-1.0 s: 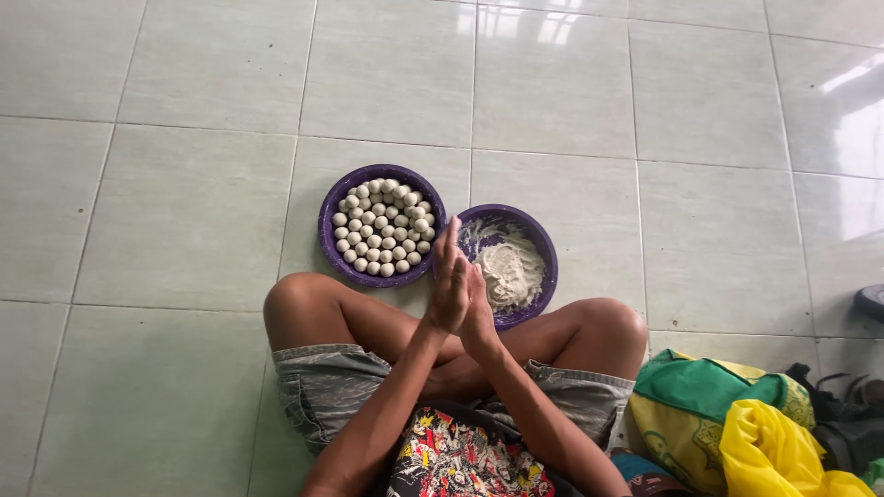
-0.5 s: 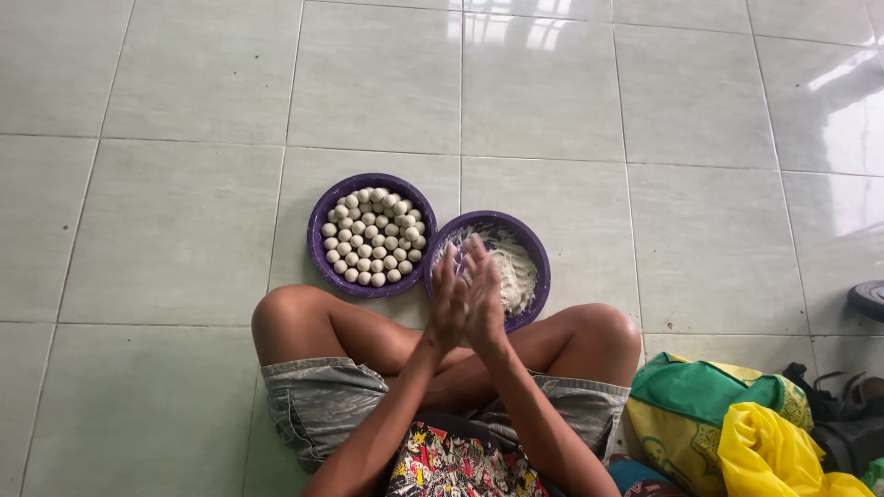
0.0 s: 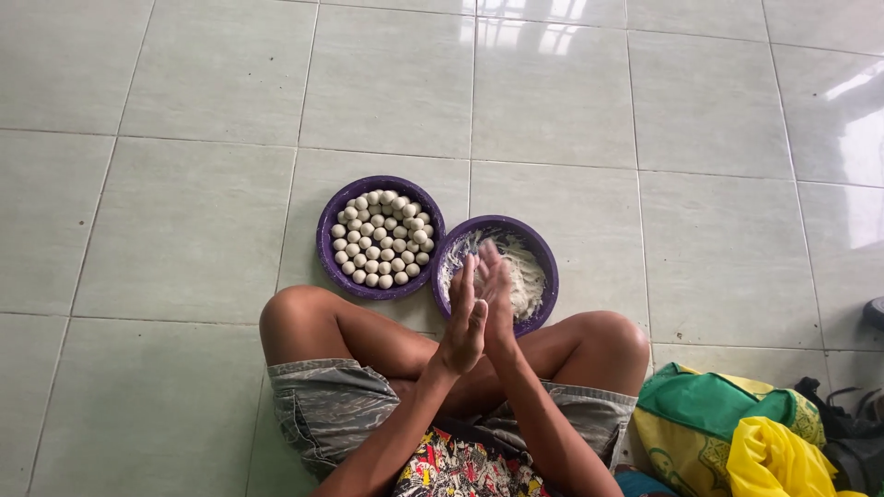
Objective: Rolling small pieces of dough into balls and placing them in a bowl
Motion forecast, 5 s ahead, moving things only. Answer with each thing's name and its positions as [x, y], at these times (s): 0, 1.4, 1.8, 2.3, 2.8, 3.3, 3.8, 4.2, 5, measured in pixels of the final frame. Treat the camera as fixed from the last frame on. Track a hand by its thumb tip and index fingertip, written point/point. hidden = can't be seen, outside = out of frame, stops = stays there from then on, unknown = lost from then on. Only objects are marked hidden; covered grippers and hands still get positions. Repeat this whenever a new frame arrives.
left hand: [482, 300]/[472, 254] [460, 288]/[452, 246] [460, 283]/[454, 243] [469, 297]/[460, 258] [473, 305]/[464, 265] [472, 294]/[463, 255] [468, 288]/[459, 249] [465, 290]/[457, 251] [457, 287]/[452, 242]
right hand: [509, 268]/[491, 239] [483, 282]/[467, 260] [488, 283]/[472, 260] [505, 266]/[487, 240] [502, 264]/[482, 240] [483, 283]/[468, 262] [475, 282]/[457, 255] [472, 280]/[456, 255] [506, 270]/[481, 241]

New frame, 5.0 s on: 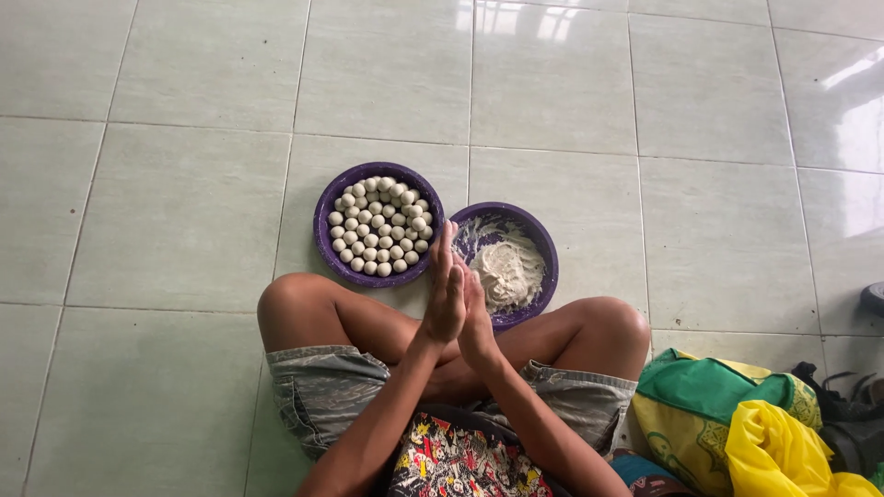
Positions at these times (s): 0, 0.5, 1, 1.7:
small white dough ball: hidden [464, 295] [437, 298] [417, 243]
left hand: [457, 271]/[451, 226] [433, 262]/[438, 223] [379, 240]/[364, 215] [406, 238]/[405, 238]
right hand: [506, 253]/[481, 225] [499, 248]/[476, 222] [445, 285]/[431, 277] [413, 253]/[423, 230]

